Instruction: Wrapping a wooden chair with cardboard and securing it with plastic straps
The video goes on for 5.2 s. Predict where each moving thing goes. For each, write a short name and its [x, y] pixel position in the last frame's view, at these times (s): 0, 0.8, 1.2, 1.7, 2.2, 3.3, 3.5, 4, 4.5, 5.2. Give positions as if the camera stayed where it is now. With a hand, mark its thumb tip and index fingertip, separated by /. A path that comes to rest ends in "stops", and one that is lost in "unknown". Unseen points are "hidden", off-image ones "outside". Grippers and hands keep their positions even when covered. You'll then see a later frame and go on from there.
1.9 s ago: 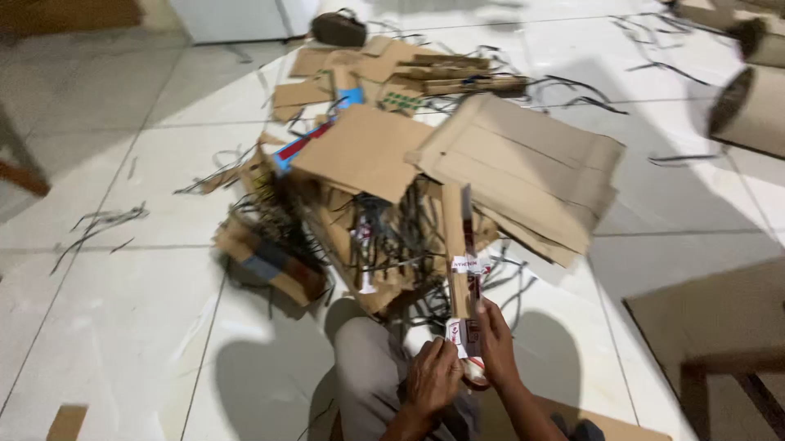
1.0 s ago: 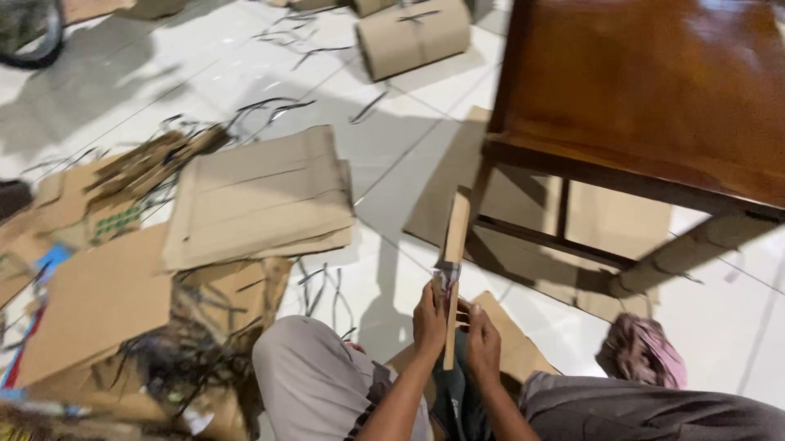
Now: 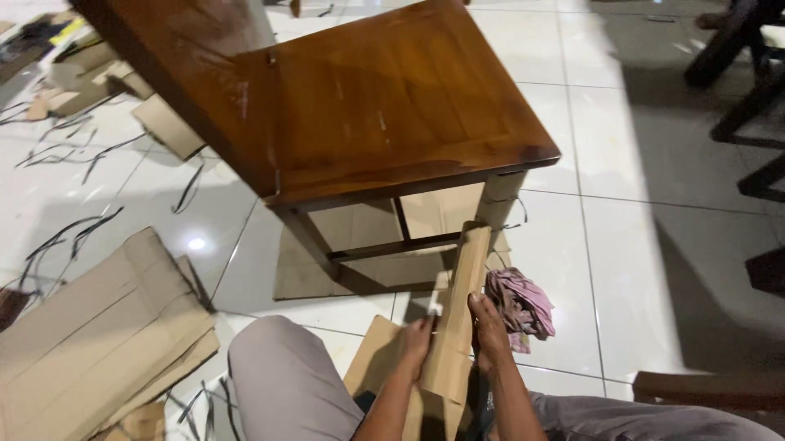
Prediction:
folded cardboard strip: [456, 314] [407, 272] [395, 260] [398, 250] [405, 237] stops
left hand: [432, 315]/[434, 330] [402, 284]/[394, 285] [405, 280]/[397, 284] [402, 273]/[388, 257] [389, 254]/[378, 237] [390, 254]/[384, 239] [391, 255]/[385, 240] [385, 254]/[384, 228] [390, 250]/[387, 229] [397, 246]/[395, 226]
right hand: [473, 299]/[461, 299] [417, 284]/[414, 256] [408, 262]/[402, 254] [402, 258]/[394, 238] [433, 240]/[432, 222] [437, 241]/[431, 230] [438, 240]/[431, 229] [437, 244]/[432, 236] [439, 241]/[435, 236] [419, 243]/[419, 225]

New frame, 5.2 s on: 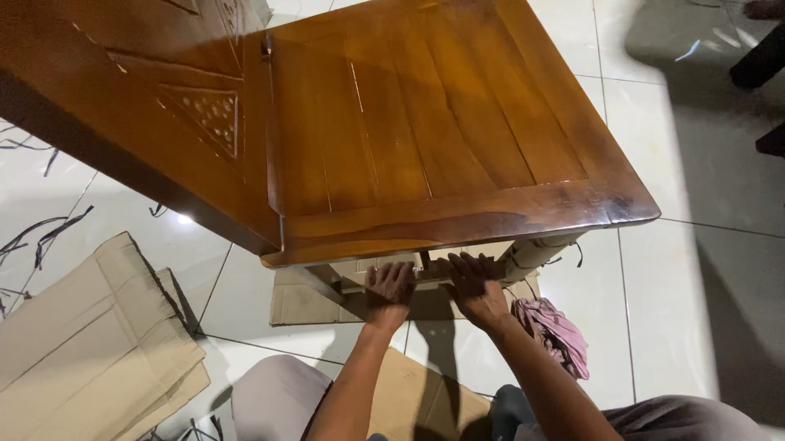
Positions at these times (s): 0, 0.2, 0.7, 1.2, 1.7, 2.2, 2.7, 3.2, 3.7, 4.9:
left hand: [417, 284]/[414, 262] [415, 289]/[412, 265] [418, 283]/[409, 274] [415, 278]/[407, 274] [424, 284]/[415, 261] [416, 266]/[420, 256] [420, 274]/[420, 262] [421, 280]/[415, 269] [428, 281]/[421, 268] [438, 284]/[426, 269]
right hand: [443, 286]/[444, 263] [445, 284]/[445, 266] [449, 278]/[447, 277] [460, 284]/[462, 287] [459, 280]/[452, 262] [450, 289]/[441, 270] [441, 281]/[448, 274] [440, 283]/[446, 274] [430, 281]/[444, 267] [439, 290]/[446, 275]

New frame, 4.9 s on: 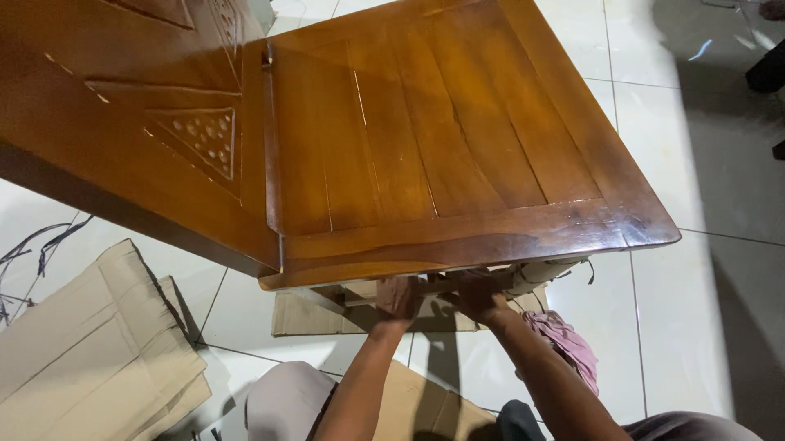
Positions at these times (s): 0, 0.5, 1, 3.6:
left hand: [441, 294]/[428, 279] [422, 296]/[417, 270] [407, 272]/[395, 261] [418, 290]/[415, 284]
right hand: [442, 300]/[449, 284] [437, 293]/[442, 280] [442, 295]/[446, 282] [436, 287]/[445, 263]

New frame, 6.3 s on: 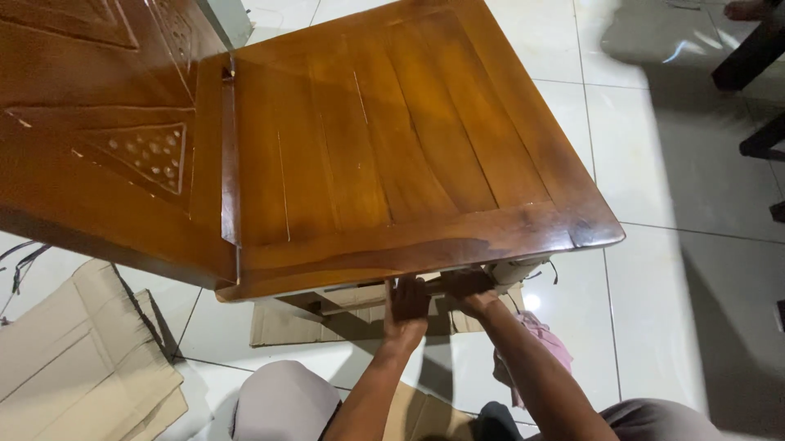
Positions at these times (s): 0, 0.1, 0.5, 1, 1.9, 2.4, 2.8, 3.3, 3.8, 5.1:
folded cardboard strip: [399, 293] [400, 292] [395, 299] [395, 292] [393, 292] [392, 292] [398, 286] [394, 285] [391, 279] [391, 279]
left hand: [394, 286]/[401, 275] [397, 286]/[403, 278] [404, 283]/[405, 274] [408, 282]/[405, 275] [424, 273]/[420, 271] [433, 275]/[429, 274] [441, 288]/[437, 272] [448, 292]/[441, 261] [357, 327]/[354, 324] outside
right hand: [446, 296]/[444, 283] [444, 295]/[442, 283] [470, 296]/[458, 286] [476, 257]/[454, 255] [467, 260]/[448, 265] [460, 277]/[450, 291] [451, 317]/[456, 309] [454, 340]/[457, 310] [388, 371]/[381, 356] outside

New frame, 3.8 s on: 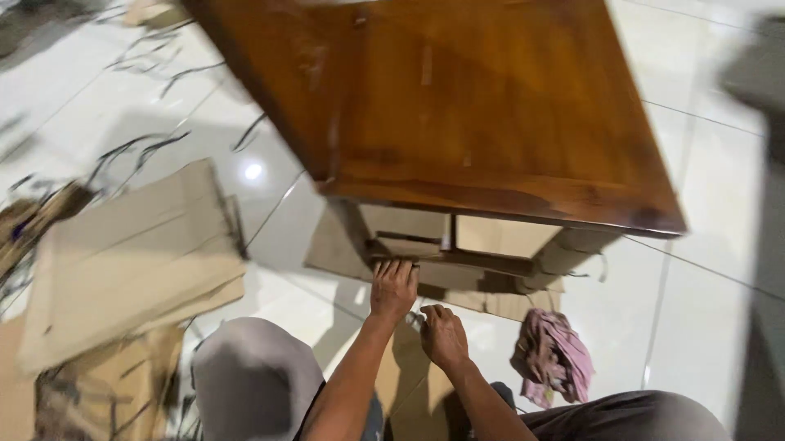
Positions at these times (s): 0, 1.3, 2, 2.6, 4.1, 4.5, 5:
black plastic strap: hidden [232, 367] [270, 362] [281, 366] [360, 321] [457, 323] [495, 310]
left hand: [414, 272]/[412, 269] [271, 400]/[256, 393] [287, 382]/[290, 381] [283, 386]/[278, 381] [358, 334]/[367, 334] [443, 354]/[445, 357] [481, 305]/[489, 294]
right hand: [426, 325]/[424, 310] [338, 400]/[344, 389] [285, 369]/[289, 357] [295, 375]/[304, 374] [372, 347]/[369, 344] [459, 317]/[452, 312] [503, 308]/[498, 305]

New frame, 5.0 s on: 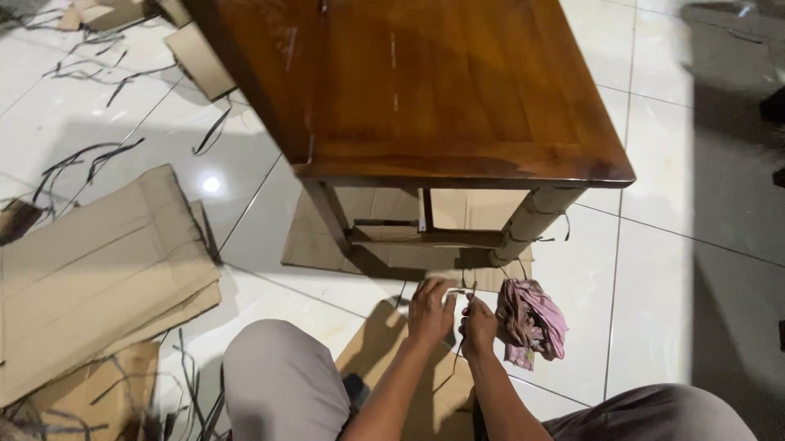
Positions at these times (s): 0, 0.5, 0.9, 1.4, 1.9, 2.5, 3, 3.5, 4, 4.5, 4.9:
black plastic strap: [466, 300] [482, 299] [480, 287] [482, 283] [475, 278] [472, 285] [476, 278] [482, 275] [479, 274] [483, 270] [492, 260]
left hand: [452, 296]/[459, 285] [485, 256]/[487, 224] [484, 257]/[482, 243] [492, 255]/[487, 250] [497, 235]/[483, 247] [487, 241]/[477, 248] [494, 241]/[491, 245] [497, 242]/[490, 247] [495, 239]/[485, 249] [501, 227]/[490, 234] [492, 240]/[493, 241]
right hand: [473, 298]/[469, 296] [493, 261]/[489, 266] [490, 257]/[493, 258] [491, 256]/[492, 247] [496, 243]/[498, 244] [492, 257]/[487, 257] [493, 245]/[495, 251] [499, 243]/[500, 250] [495, 250]/[493, 253] [498, 254]/[491, 260] [498, 255]/[489, 258]

